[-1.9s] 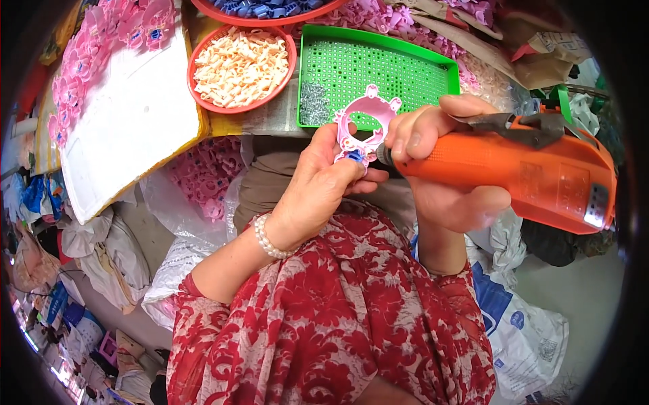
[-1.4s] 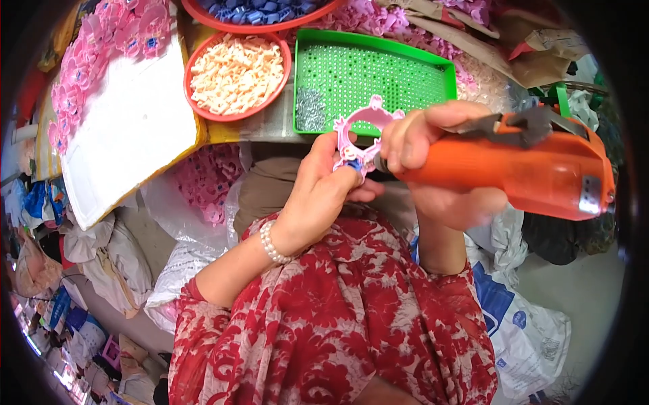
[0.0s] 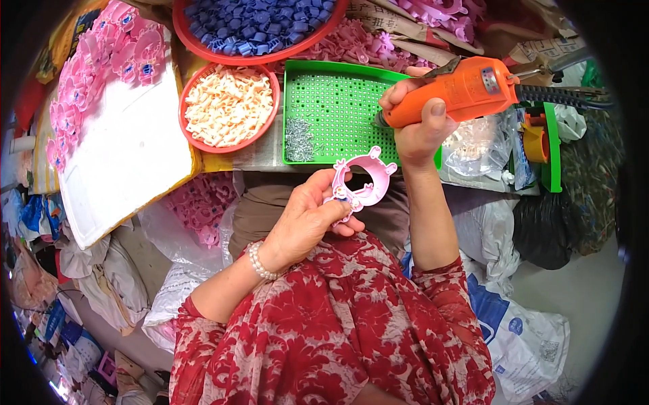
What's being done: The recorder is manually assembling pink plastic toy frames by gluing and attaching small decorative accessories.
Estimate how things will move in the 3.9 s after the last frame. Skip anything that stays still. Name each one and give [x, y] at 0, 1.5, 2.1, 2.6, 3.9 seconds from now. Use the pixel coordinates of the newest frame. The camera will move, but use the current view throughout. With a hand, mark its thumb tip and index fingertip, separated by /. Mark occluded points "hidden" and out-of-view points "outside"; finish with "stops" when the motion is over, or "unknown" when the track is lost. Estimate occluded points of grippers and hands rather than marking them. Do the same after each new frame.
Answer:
orange electric screwdriver: [451, 93] [476, 225] [457, 221] [500, 215] [485, 137]
pink plastic toy frame: hidden [358, 180] [349, 178] [356, 193] hidden
right hand: [442, 103]/[413, 71] [480, 282]/[427, 155] [458, 268]/[396, 167] [527, 269]/[485, 144] [489, 155]/[449, 97]

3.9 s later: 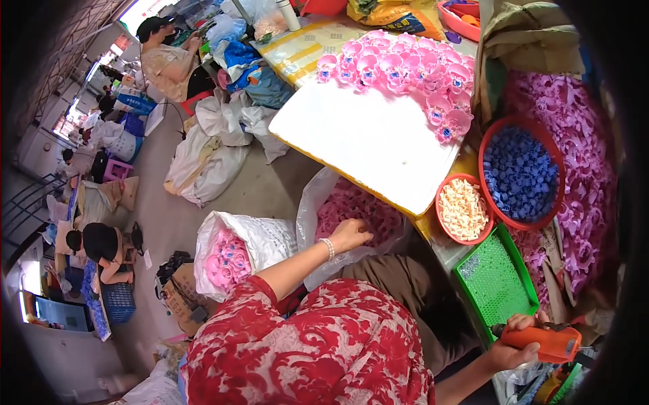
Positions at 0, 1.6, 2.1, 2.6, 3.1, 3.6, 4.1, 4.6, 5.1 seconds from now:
orange electric screwdriver: [540, 341] [538, 357] [539, 361] [536, 362] [531, 359] [535, 354] [542, 341] [543, 336] [541, 335]
left hand: [371, 236]/[365, 233] [371, 229]/[378, 212] [382, 216]/[389, 205] [365, 186]/[372, 177] [351, 232]/[364, 221] [343, 242]/[347, 236] [432, 146]/[426, 138] [451, 142]/[438, 131] [440, 146]/[431, 137]
right hand: [536, 348]/[542, 311] [537, 362]/[544, 328] [536, 368]/[543, 337] [536, 367]/[542, 334] [530, 364]/[537, 333] [529, 363]/[536, 330] [534, 343]/[542, 315] [537, 339]/[543, 312] [535, 336]/[541, 310]

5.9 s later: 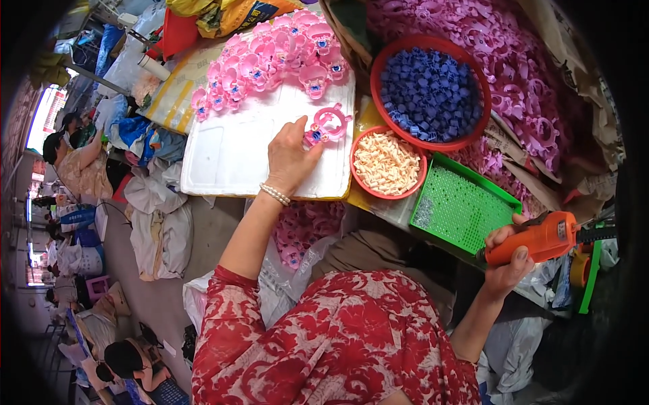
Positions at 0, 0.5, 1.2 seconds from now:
left hand: [319, 144]/[307, 123] [328, 139]/[312, 124] [328, 142]/[320, 133]

